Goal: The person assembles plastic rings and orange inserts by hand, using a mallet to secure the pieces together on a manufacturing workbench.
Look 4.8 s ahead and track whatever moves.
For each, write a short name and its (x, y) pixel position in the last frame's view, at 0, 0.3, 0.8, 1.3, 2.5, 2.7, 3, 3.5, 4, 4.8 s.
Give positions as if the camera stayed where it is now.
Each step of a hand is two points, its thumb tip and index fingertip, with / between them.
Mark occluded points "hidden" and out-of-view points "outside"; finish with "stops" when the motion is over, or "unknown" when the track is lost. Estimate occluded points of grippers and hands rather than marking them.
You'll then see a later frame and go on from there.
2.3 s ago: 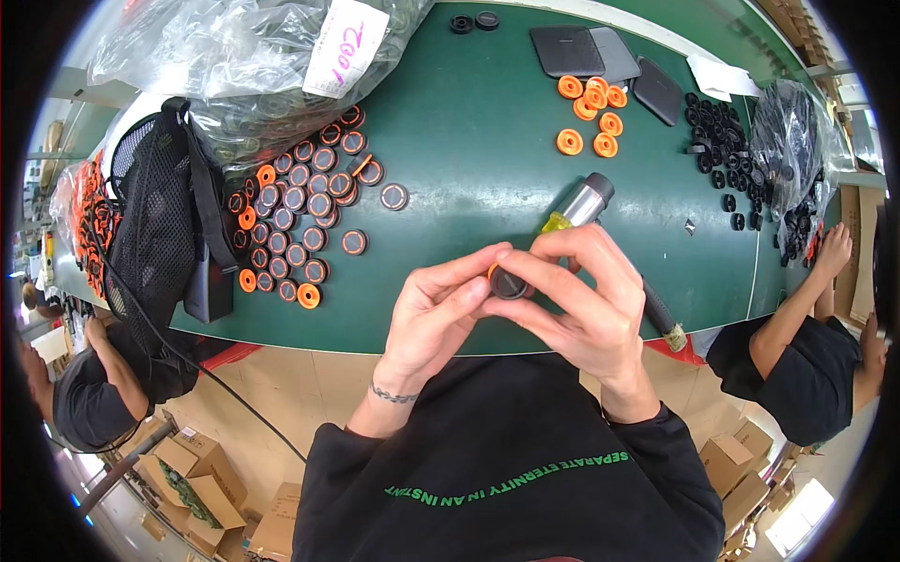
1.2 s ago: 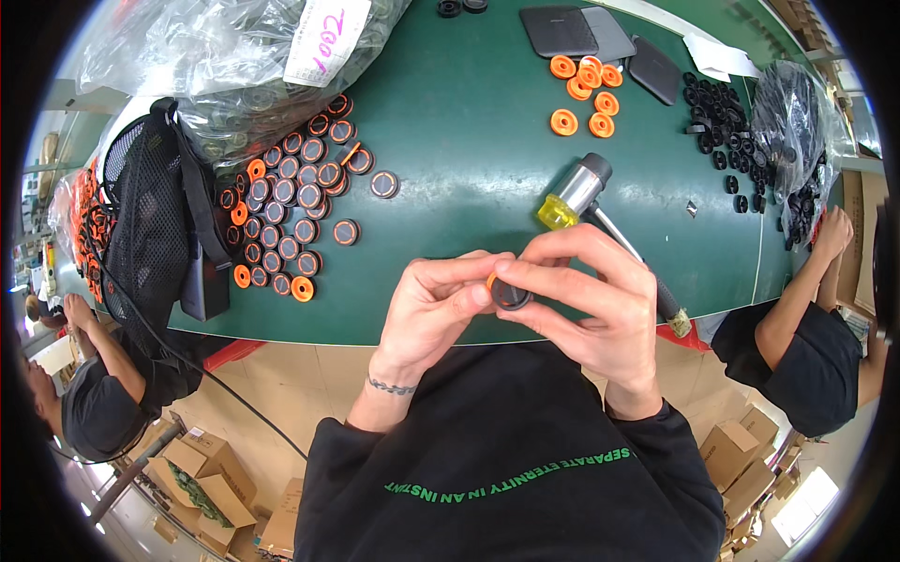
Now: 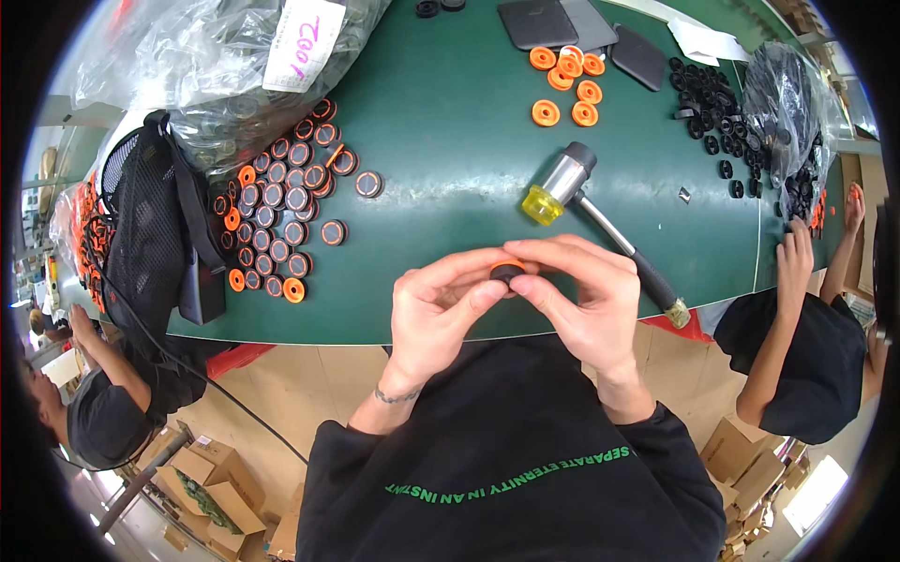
mallet with yellow and black head: (588, 208) (591, 208) (564, 259) (552, 267) (543, 217) (538, 229) (510, 233) (536, 218) (508, 227) (582, 202)
black plastic ring: (506, 275) (493, 242) (473, 235) (473, 235) (468, 230) (463, 234) (465, 233) stops
orange plastic insert: (508, 264) (493, 240) (469, 235) (469, 235) (468, 232) (463, 234) (465, 233) stops
left hand: (499, 289)/(504, 251) (480, 254)/(481, 226) (460, 274)/(433, 194) (465, 275)/(433, 187) (467, 252)/(435, 172) (465, 255)/(420, 161) (462, 256)/(406, 157) (469, 258)/(411, 154) (471, 248)/(410, 149) (471, 253)/(415, 155)
right hand: (516, 287)/(515, 247) (599, 250)/(613, 218) (590, 302)/(563, 246) (582, 300)/(540, 248) (574, 263)/(542, 212) (570, 271)/(535, 218) (564, 280)/(518, 226) (569, 276)/(523, 216) (571, 282)/(512, 229) (591, 261)/(577, 206)

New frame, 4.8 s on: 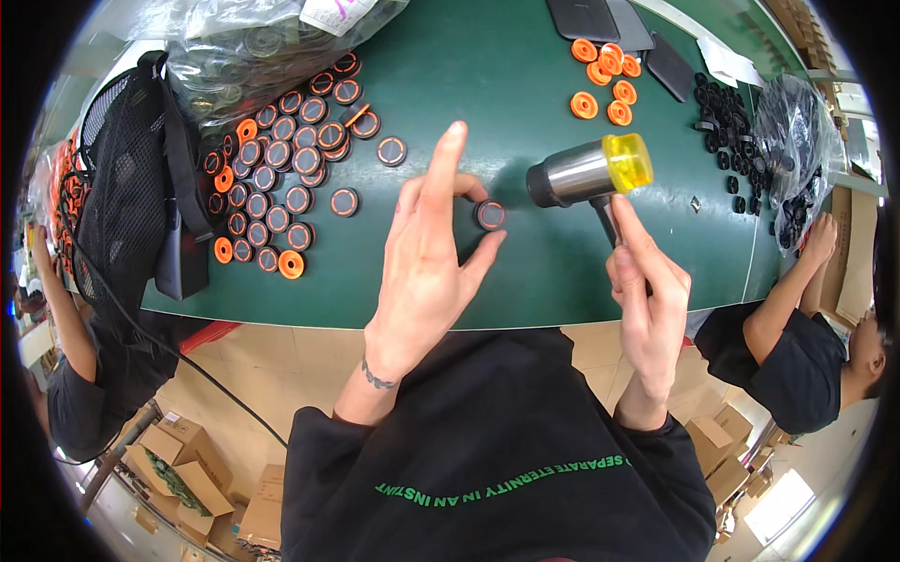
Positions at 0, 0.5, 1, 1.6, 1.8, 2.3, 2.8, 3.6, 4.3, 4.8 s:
mallet with yellow and black head: (600, 197) (585, 224) (549, 205) (532, 221) (550, 221) (547, 214) (553, 213) (637, 215) stops
black plastic ring: (489, 215) (494, 219) (492, 215) hidden hidden hidden (481, 204) (480, 211) (555, 295) (534, 320)
orange plastic insert: (489, 215) (495, 219) (489, 214) hidden hidden hidden (482, 204) (487, 212) (576, 298) (546, 332)
left hand: (485, 237)/(450, 125) (488, 240)/(448, 121) (490, 239)/(446, 117) (492, 236)/(442, 117) (492, 233)/(443, 116) (490, 230)/(435, 117) (491, 232)/(438, 118) (476, 232)/(486, 158) (556, 316)/(556, 231) (556, 357)/(545, 298)
right hand: (607, 256)/(602, 200) (609, 275)/(595, 218) (593, 272)/(559, 212) (593, 285)/(543, 227) (594, 281)/(550, 220) (588, 279)/(545, 219) (594, 277)/(552, 221) (714, 236)/(719, 216) (577, 294)/(557, 296) (549, 280)/(538, 333)

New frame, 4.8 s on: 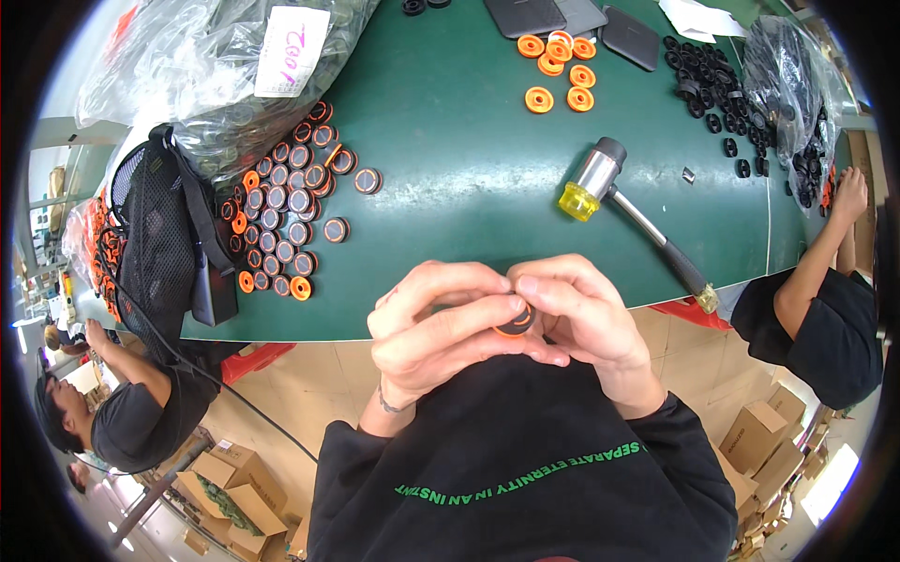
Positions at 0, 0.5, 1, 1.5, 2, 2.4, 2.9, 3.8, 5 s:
black plastic ring: (515, 319) (509, 321) (514, 336) (391, 233) hidden hidden hidden hidden hidden
orange plastic insert: (513, 329) (502, 332) (508, 343) (383, 230) (304, 227) (255, 226) stops
black plastic ring: hidden hidden hidden hidden hidden (765, 192) (716, 213) (566, 269) (481, 289)
orange plastic insert: (539, 100) (539, 100) (539, 100) (539, 100) (539, 100) (537, 101) (468, 216) (478, 258) (464, 280)
left hand: (535, 354)/(512, 296) (515, 331)/(506, 297) (515, 344)/(510, 315) (392, 260)/(382, 240) (332, 188)/(330, 165) (535, 112)/(540, 79) (470, 241)/(470, 192) (455, 272)/(474, 223) (443, 308)/(467, 258)
right hand: (519, 278)/(518, 331) (506, 326)/(510, 296) (508, 354)/(514, 314) (591, 257)/(601, 215) (732, 175)/(737, 156) (757, 199)/(758, 194) (566, 259)/(553, 228) (563, 290)/(566, 252) (480, 309)/(485, 263)

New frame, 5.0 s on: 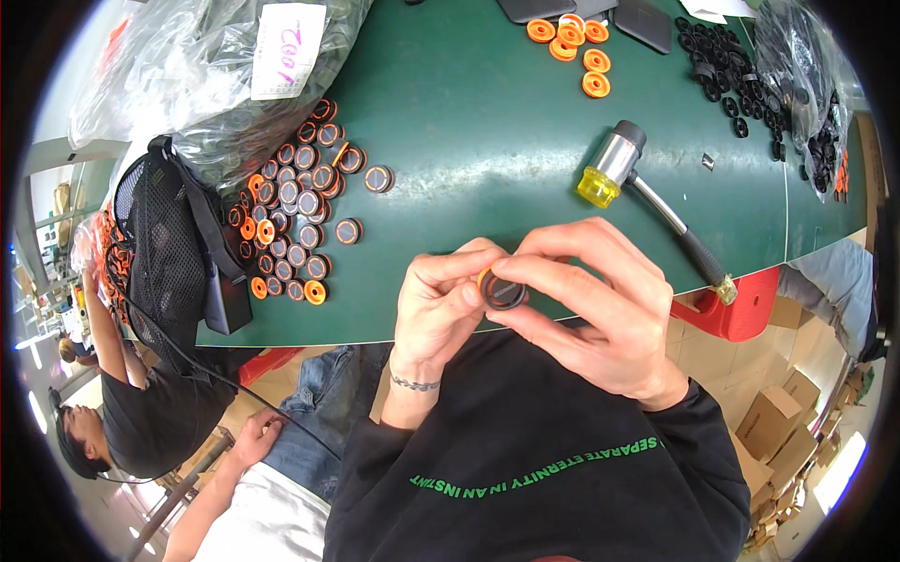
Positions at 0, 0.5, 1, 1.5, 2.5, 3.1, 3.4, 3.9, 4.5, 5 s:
mallet with yellow and black head: (638, 185) (638, 185) (638, 185) (638, 185) (549, 261) (622, 196) stops
black plastic ring: (503, 289) (509, 287) (515, 281) (500, 254) (493, 236) (499, 235) (281, 194) hidden hidden hidden
orange plastic insert: (485, 280) (492, 276) (517, 270) (503, 242) (489, 234) (499, 235) (282, 194) hidden hidden hidden
black plastic ring: hidden hidden hidden hidden hidden hidden hidden (744, 155) (590, 248) (580, 246)
orange plastic insert: (541, 31) (541, 31) (541, 31) (541, 31) (541, 31) (541, 31) (541, 31) (544, 28) (528, 134) (492, 248)
left hand: (463, 308)/(487, 256) (477, 299)/(491, 250) (507, 299)/(512, 248) (502, 265)/(507, 239) (406, 251)/(397, 199) (501, 256)/(491, 211) (292, 198)/(277, 171) (525, 41)/(536, 12) (518, 154)/(514, 100) (467, 267)/(483, 213)
right hand: (502, 308)/(506, 263) (508, 304)/(521, 263) (512, 323)/(520, 248) (554, 283)/(581, 214) (609, 290)/(567, 248) (654, 223)/(650, 199) (734, 154)/(747, 127) (735, 164)/(744, 128) (581, 267)/(588, 234) (594, 271)/(577, 242)

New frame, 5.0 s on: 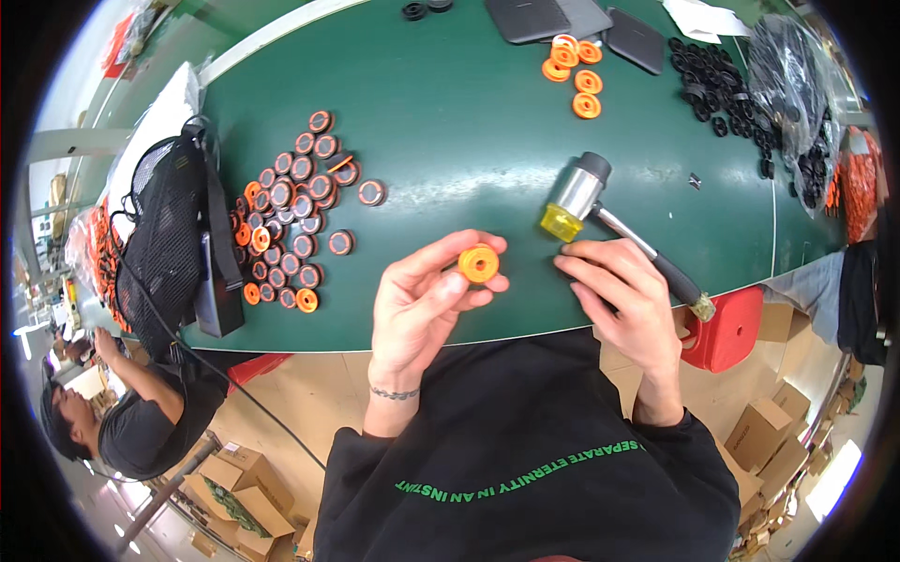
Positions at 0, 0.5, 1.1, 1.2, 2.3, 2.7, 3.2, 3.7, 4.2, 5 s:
mallet with yellow and black head: (605, 215) (605, 215) (605, 215) (605, 215) (605, 215) (589, 280) (526, 254) (532, 257) (622, 207) (622, 207)
black plastic ring: (564, 261) (495, 291) (494, 300) (493, 300) (499, 257) (464, 248) (464, 248) (464, 248) (490, 237) hidden
orange plastic insert: (478, 263) (480, 280) (480, 293) (480, 294) (467, 260) (463, 248) (463, 248) (463, 248) (490, 237) hidden
left hand: (454, 280)/(470, 228) (466, 303)/(477, 247) (466, 321)/(483, 266) (465, 321)/(482, 267) (486, 273)/(489, 249) (401, 250)/(406, 200) (394, 251)/(384, 202) (400, 263)/(371, 213) (460, 256)/(466, 232) (539, 71)/(561, 40)
right hand: (579, 285)/(562, 257) (492, 322)/(498, 265) (489, 324)/(508, 276) (490, 324)/(509, 277) (597, 252)/(624, 212) (601, 307)/(584, 269) (587, 295)/(542, 250) (573, 274)/(545, 233) (675, 210)/(683, 185) (725, 177)/(733, 157)

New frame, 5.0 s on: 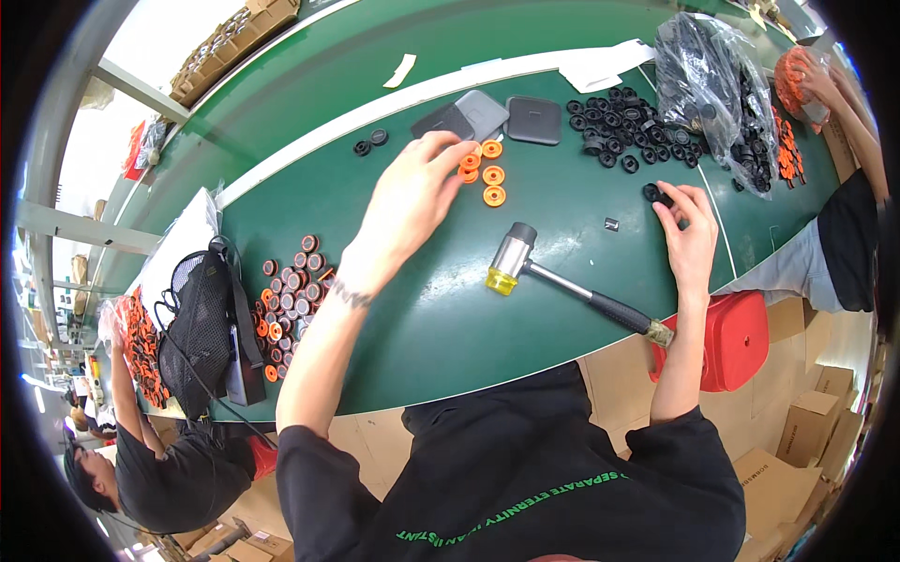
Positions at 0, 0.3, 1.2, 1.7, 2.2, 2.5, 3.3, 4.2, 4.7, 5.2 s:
black plastic ring: (665, 201) (685, 214) (492, 325) (462, 344) (459, 349) (461, 353) (458, 361) (456, 352) (473, 362) (444, 314)
orange plastic insert: (468, 160) (467, 163) (473, 328) (456, 343) (448, 346) (452, 350) (452, 355) (459, 343) (476, 354) (444, 314)
left hand: (458, 180)/(468, 150) (464, 177)/(469, 164) (469, 341)/(468, 295) (449, 354)/(466, 316) (435, 356)/(463, 323) (442, 367)/(465, 329) (440, 367)/(463, 336) (461, 371)/(463, 332) (473, 369)/(472, 348) (421, 324)/(409, 291)
right hand: (660, 208)/(662, 187) (676, 225)/(684, 200) (489, 344)/(483, 302) (465, 371)/(453, 316) (465, 370)/(452, 327) (465, 377)/(461, 333) (467, 370)/(452, 340) (471, 370)/(456, 337) (478, 367)/(472, 339) (562, 300)/(559, 276)

